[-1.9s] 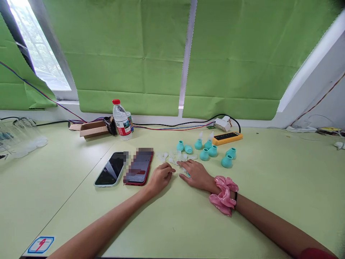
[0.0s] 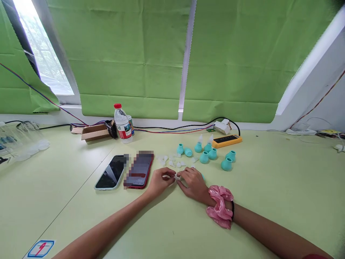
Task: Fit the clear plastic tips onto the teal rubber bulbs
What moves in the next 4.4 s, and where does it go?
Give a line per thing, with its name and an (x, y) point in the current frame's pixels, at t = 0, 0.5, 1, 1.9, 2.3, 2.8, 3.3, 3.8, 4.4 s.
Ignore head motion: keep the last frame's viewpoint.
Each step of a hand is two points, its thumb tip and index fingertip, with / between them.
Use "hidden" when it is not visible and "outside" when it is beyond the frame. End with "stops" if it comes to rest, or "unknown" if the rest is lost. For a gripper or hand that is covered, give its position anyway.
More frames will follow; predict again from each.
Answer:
left hand: (174, 178)/(176, 175) (176, 176)/(175, 173) (176, 176)/(176, 175) (176, 181)/(179, 179) (174, 182)/(179, 179) (176, 182)/(178, 185) (175, 183)/(181, 180) (176, 183)/(178, 182) (176, 184)/(179, 183)
right hand: (179, 180)/(177, 177) (178, 182)/(176, 175) (178, 184)/(176, 177) (179, 183)/(178, 180) (179, 183)/(177, 180) (179, 183)/(177, 178) (179, 183)/(175, 172) (180, 179)/(178, 172) (186, 154)/(187, 150)

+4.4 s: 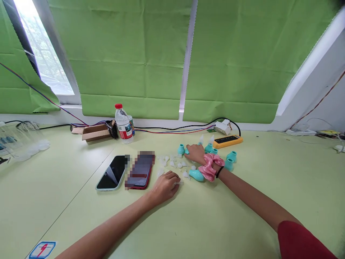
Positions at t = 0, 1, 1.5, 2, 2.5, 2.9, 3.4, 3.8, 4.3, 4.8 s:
teal rubber bulb: (188, 151) (189, 182) (189, 185) (190, 188) (189, 186) (189, 181) (189, 182) (189, 183) (192, 189) (193, 190)
left hand: (178, 185)/(181, 184) (181, 179)/(179, 173) (184, 185)/(178, 183) (183, 193)/(181, 193) (170, 170)/(172, 166) (171, 173)/(171, 172) (177, 173)/(174, 172) (178, 172)/(178, 170) (176, 172)/(176, 174) (178, 174)/(178, 176)
right hand: (187, 154)/(189, 150) (186, 185)/(185, 177) (188, 184)/(183, 181) (187, 194)/(184, 193) (181, 194)/(182, 192) (181, 183)/(182, 185) (181, 184)/(184, 186) (180, 184)/(184, 186) (183, 179)/(182, 188) (184, 178)/(184, 189)

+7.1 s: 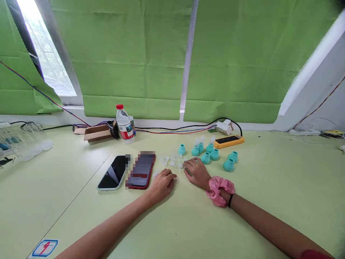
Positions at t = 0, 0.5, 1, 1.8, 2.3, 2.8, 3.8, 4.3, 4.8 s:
teal rubber bulb: (198, 174) (198, 174) (198, 174) (198, 174) (198, 174) (198, 174) (198, 174) (196, 167) (193, 166)
clear plastic tip: hidden (176, 156) (182, 169) (182, 179) (181, 179) (182, 180) (179, 183) (175, 177) (175, 177)
left hand: (173, 180)/(178, 179) (175, 181)/(176, 182) (175, 176)/(174, 173) (179, 176)/(181, 178) (178, 179)/(181, 177) (178, 181)/(183, 179) (181, 185)/(183, 184) (179, 178)/(180, 180) (180, 182)/(179, 175)
right hand: (186, 169)/(183, 167) (178, 160)/(175, 155) (180, 173)/(177, 167) (181, 185)/(181, 177) (180, 185)/(181, 178) (181, 185)/(181, 178) (181, 188)/(178, 180) (189, 171)/(186, 164) (192, 169)/(192, 164)

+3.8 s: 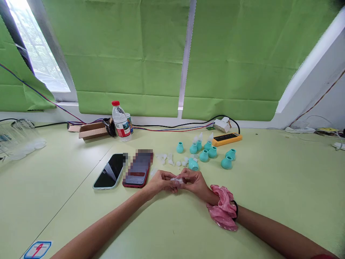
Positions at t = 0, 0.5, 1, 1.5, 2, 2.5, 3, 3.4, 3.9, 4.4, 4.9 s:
teal rubber bulb: (193, 165) (194, 165) (192, 164) (189, 172) (188, 177) (186, 179) (187, 181) (187, 178) (186, 182) (188, 185) (193, 190)
clear plastic tip: (177, 181) (173, 175) (173, 175) (172, 176) (173, 177) (174, 171) (176, 172) (177, 175) (177, 179) (178, 179) (181, 186)
left hand: (179, 184)/(181, 182) (177, 176)/(178, 178) (178, 180)/(177, 174) (178, 184)/(175, 174) (179, 183)/(173, 176) (177, 174)/(177, 174) (178, 176)/(177, 172) (179, 177)/(178, 175) (180, 181)/(179, 183) (180, 181)/(179, 184) (183, 190)/(181, 191)
right hand: (179, 186)/(176, 178) (187, 169)/(184, 162) (190, 167)/(190, 162) (189, 178)/(183, 167) (187, 180)/(182, 173) (183, 184)/(179, 175) (181, 183)/(180, 176) (179, 180)/(177, 175) (185, 183)/(178, 175) (182, 192)/(180, 188) (186, 200)/(187, 197)

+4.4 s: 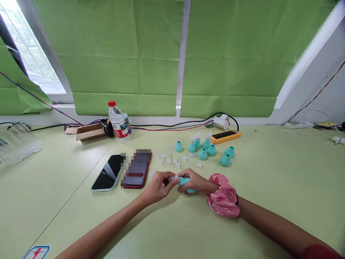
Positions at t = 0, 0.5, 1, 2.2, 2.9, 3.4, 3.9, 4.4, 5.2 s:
teal rubber bulb: (187, 184) (191, 190) (189, 189) (192, 175) (188, 176) (186, 176) (185, 176) (187, 175) (166, 146)
clear plastic tip: (176, 179) (179, 185) (178, 184) (184, 165) (179, 168) (177, 171) (177, 170) (178, 168) (167, 137)
left hand: (178, 181)/(177, 184) (181, 189)/(180, 191) (170, 176)/(173, 175) (166, 166)/(170, 166) (171, 164)/(173, 166) (172, 167)/(173, 169) (174, 169)/(174, 170) (170, 163)/(174, 164) (177, 185)/(181, 175)
right hand: (180, 192)/(178, 188) (184, 200)/(185, 197) (181, 193)/(181, 196) (187, 166)/(185, 174) (179, 172)/(183, 179) (176, 176)/(181, 180) (176, 176)/(180, 180) (178, 172)/(179, 175) (166, 141)/(166, 136)

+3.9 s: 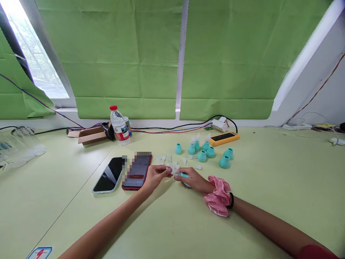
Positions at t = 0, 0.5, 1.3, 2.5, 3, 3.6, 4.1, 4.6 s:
teal rubber bulb: (185, 178) (186, 176) (166, 148) stops
clear plastic tip: (176, 172) (177, 170) (167, 140) stops
left hand: (173, 170)/(173, 171) (169, 165)/(173, 165) (177, 186)/(181, 177) (177, 175)/(181, 175) (175, 175)/(180, 175) (173, 175)/(179, 177) (178, 175)/(179, 176) (177, 176)/(178, 177)
right hand: (176, 177)/(180, 181) (177, 173)/(178, 176) (166, 144)/(166, 139) (185, 172)/(181, 171) (183, 173)/(177, 172) (187, 166)/(185, 159) (192, 164)/(186, 158) (191, 163)/(187, 160)

